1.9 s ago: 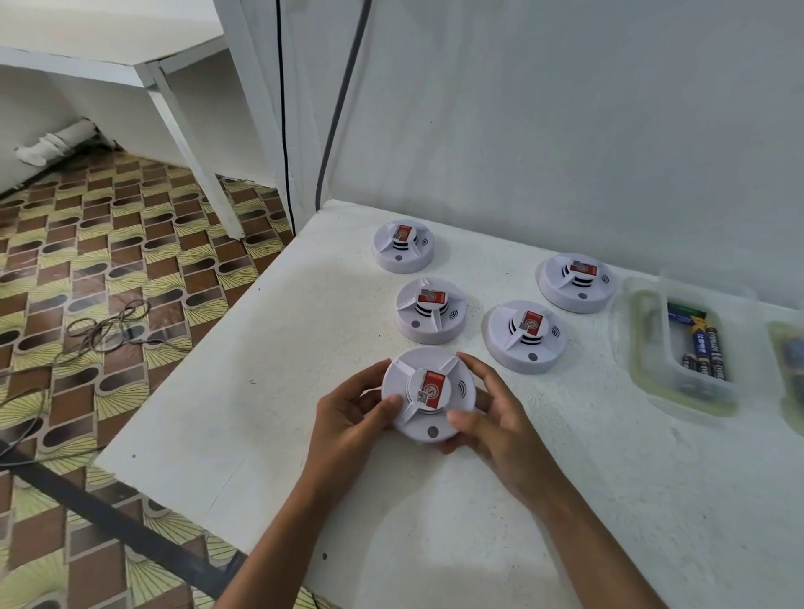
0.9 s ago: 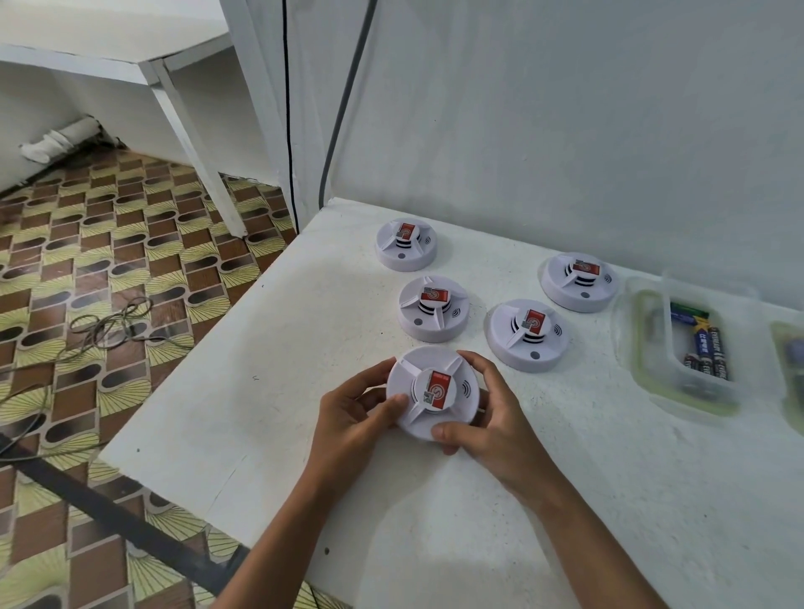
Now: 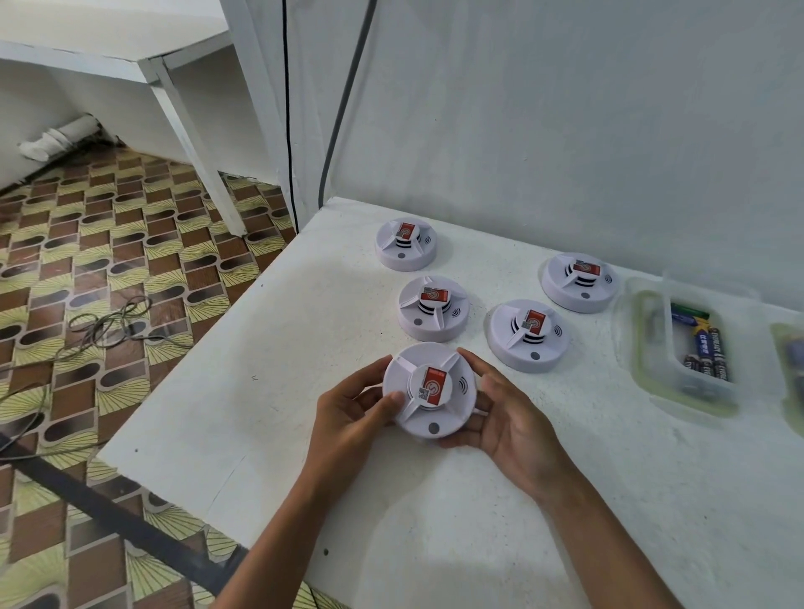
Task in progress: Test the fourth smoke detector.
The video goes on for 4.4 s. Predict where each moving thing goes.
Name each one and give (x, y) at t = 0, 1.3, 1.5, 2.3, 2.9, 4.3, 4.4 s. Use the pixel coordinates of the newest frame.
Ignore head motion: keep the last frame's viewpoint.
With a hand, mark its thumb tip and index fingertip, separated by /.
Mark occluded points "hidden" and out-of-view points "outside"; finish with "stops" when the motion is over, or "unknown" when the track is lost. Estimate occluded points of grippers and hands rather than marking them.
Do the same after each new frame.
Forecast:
white smoke detector with red label: (428, 389) (428, 389) (429, 389) (429, 389) (429, 390) (437, 387) (448, 369)
left hand: (400, 395)/(398, 363) (402, 394)/(397, 362) (399, 395)/(397, 363) (400, 394)/(398, 362) (400, 395)/(398, 362) (407, 387)/(408, 357) (418, 367)/(421, 338)
right hand: (469, 377)/(447, 355) (474, 381)/(448, 355) (471, 382)/(445, 355) (470, 384)/(446, 355) (468, 384)/(448, 355) (454, 394)/(450, 353) (455, 382)/(468, 327)

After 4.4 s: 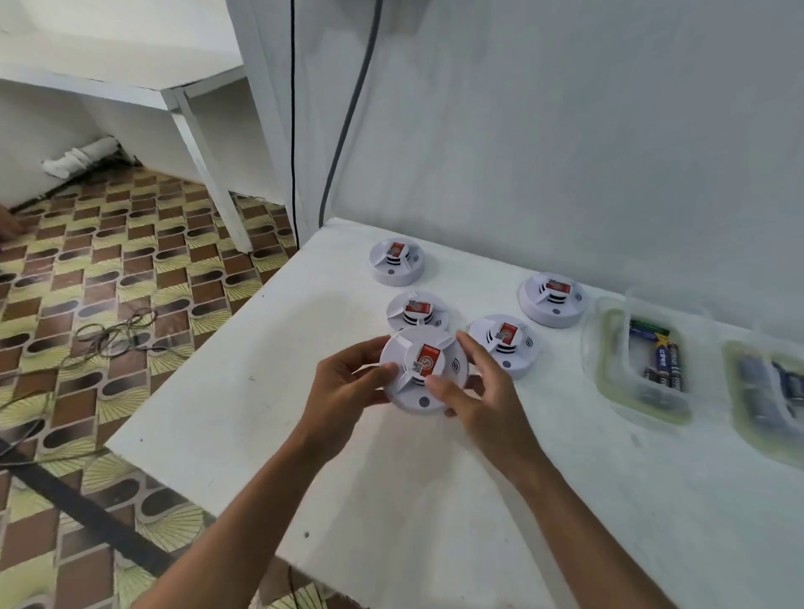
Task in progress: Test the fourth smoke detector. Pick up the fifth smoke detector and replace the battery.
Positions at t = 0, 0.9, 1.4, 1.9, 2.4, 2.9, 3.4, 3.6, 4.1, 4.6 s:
white smoke detector with red label: (423, 368) (467, 274) stops
white smoke detector with red label: (553, 299) (553, 299) (553, 299) (571, 293) (615, 251) (630, 274) (520, 261) (487, 254) (502, 256) (715, 291)
white mounting plate: hidden hidden hidden hidden (605, 254) (617, 275) (595, 252) (551, 260) (539, 304) (539, 304)
blue and yellow AA battery: hidden hidden hidden hidden hidden hidden (523, 272) (491, 265) (507, 268) (704, 304)
blue and yellow AA battery: hidden hidden hidden hidden hidden hidden (532, 283) (498, 276) (511, 278) (722, 320)
left hand: (397, 366)/(402, 341) (410, 268)/(413, 239) (475, 261)/(482, 233) (581, 312)/(594, 268) (599, 221)/(617, 208) (608, 237)/(640, 235) (494, 228)/(519, 231) (462, 222)/(486, 222) (482, 227)/(509, 230) (676, 260)/(716, 258)
right hand: (426, 378)/(444, 332) (446, 287)/(467, 254) (502, 240)/(526, 214) (646, 272)/(657, 240) (588, 275)/(626, 229) (610, 295)/(642, 253) (585, 250)/(608, 233) (539, 274)/(559, 268) (558, 270)/(560, 268) (718, 316)/(719, 311)

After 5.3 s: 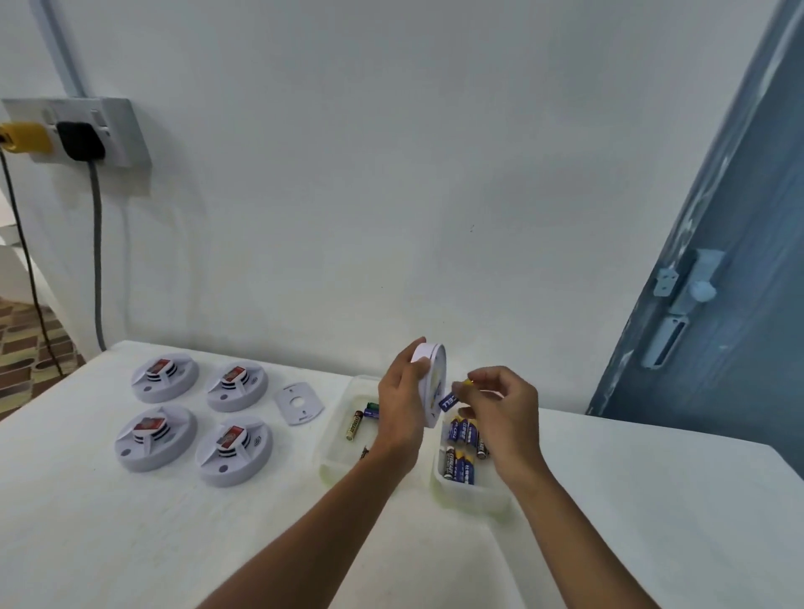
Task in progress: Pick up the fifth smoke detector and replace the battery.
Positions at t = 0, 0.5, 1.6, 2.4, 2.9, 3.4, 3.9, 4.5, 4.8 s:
white smoke detector with red label: (430, 384) (426, 397) (438, 393) (389, 386) (326, 373) (302, 369) (298, 360) (296, 355) (300, 364)
blue and yellow AA battery: (454, 397) (481, 475) hidden (482, 472) stops
blue and yellow AA battery: (394, 404) (432, 405) (448, 406) (494, 474) stops
black Eveready AA battery: (366, 459) (366, 459) (366, 459) (366, 459) (361, 430) (356, 400) (324, 374) (316, 376) (317, 384)
left hand: (423, 361)/(430, 336) (422, 365)/(430, 353) (428, 362)/(451, 379) (375, 356)/(397, 362) (317, 346)/(340, 351) (291, 343)/(317, 346) (285, 339)/(318, 337) (282, 333)/(315, 330) (289, 340)/(314, 342)
right hand: (458, 387)/(468, 383) (472, 437)/(474, 432) (452, 411)/(442, 388) (480, 455)/(481, 436) (358, 453)/(366, 431) (354, 396)/(362, 388) (333, 368)/(338, 362) (351, 390)/(329, 367) (383, 392)/(365, 394)

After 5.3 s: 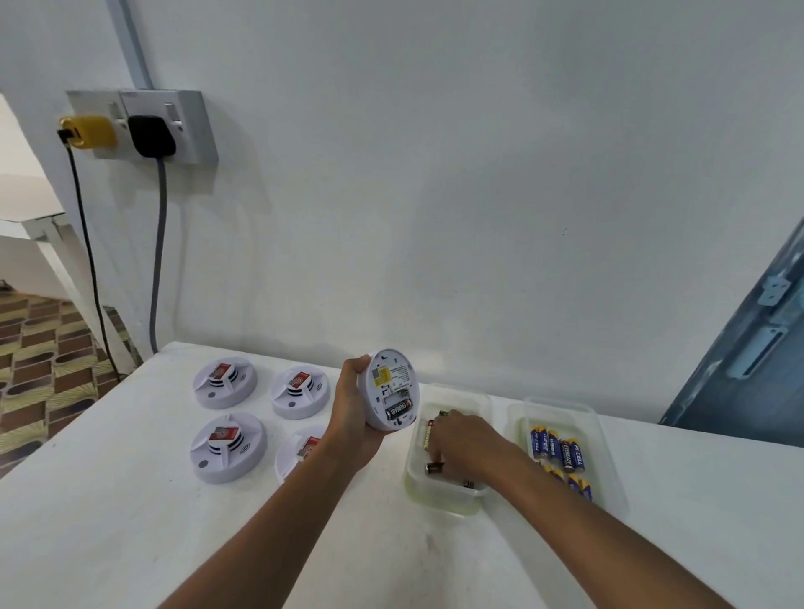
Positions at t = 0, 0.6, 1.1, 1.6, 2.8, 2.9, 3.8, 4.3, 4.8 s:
white smoke detector with red label: (389, 390) (382, 386) (388, 383) (397, 373) (390, 363) (391, 364) (296, 381) (275, 380) (287, 381)
white mounting plate: (372, 416) (372, 416) (372, 416) (372, 416) (372, 416) (372, 416) (372, 416) (350, 402) (300, 369)
black Eveready AA battery: (398, 408) (393, 402) (403, 396) (413, 390) (390, 390) (390, 392) (309, 398) (283, 389) (293, 402)
black Eveready AA battery: (437, 468) (421, 403) (397, 391) (407, 380) (392, 376) (394, 377) (305, 387) (282, 380) hidden
left hand: (369, 363)/(395, 365) (357, 361)/(388, 359) (365, 355)/(400, 360) (367, 344)/(409, 346) (360, 322)/(413, 333) (361, 325)/(414, 336) (273, 350)/(303, 349) (259, 347)/(282, 352) (270, 348)/(311, 345)
right hand: (441, 461)/(439, 454) (423, 404)/(418, 385) (391, 400)/(394, 388) (391, 393)/(423, 365) (402, 390)/(396, 362) (404, 394)/(397, 365) (381, 376)/(379, 371) (352, 412)/(367, 393) (293, 384)/(296, 350)

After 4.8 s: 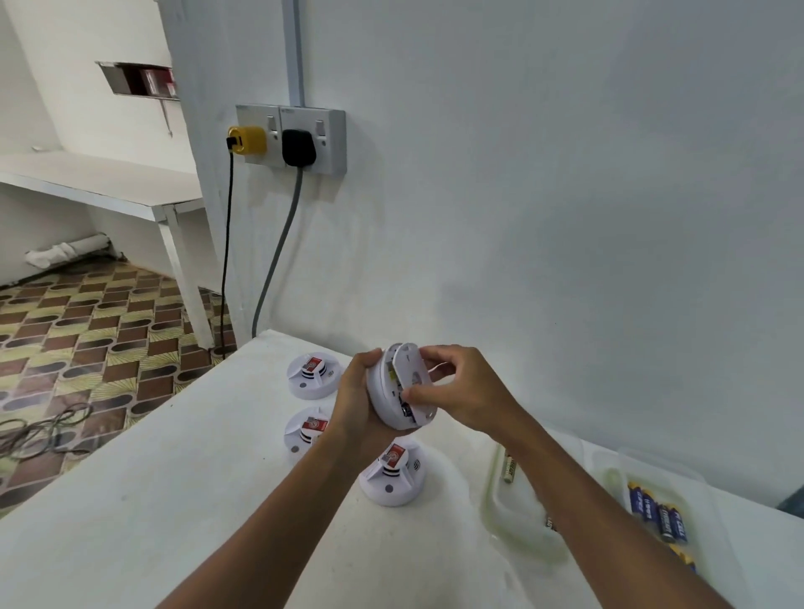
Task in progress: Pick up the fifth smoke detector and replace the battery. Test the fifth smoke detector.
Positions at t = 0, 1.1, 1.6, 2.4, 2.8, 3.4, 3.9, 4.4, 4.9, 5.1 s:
white smoke detector with red label: (394, 388) (413, 399) (416, 507) (407, 562) stops
white mounting plate: (413, 379) (434, 411) hidden hidden hidden hidden hidden hidden hidden hidden
left hand: (382, 354)/(422, 358) (412, 354)/(427, 351) (393, 455)/(385, 414) (374, 565)/(389, 519) (380, 558)/(389, 515) (380, 561)/(390, 516) stops
right hand: (401, 392)/(405, 360) (426, 392)/(426, 389) (468, 470)/(418, 452) outside/(415, 510) stops

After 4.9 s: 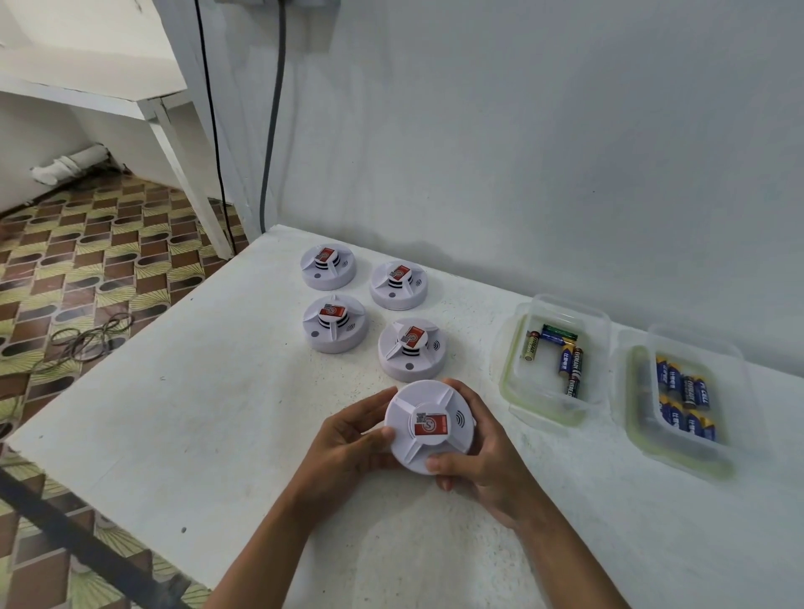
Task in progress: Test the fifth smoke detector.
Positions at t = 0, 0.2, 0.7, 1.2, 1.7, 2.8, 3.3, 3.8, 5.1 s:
right hand: (424, 464)/(433, 386) (424, 463)/(433, 385) (423, 463)/(433, 385) (424, 464)/(433, 385) (443, 434)/(434, 384) (424, 464)/(431, 387) stops

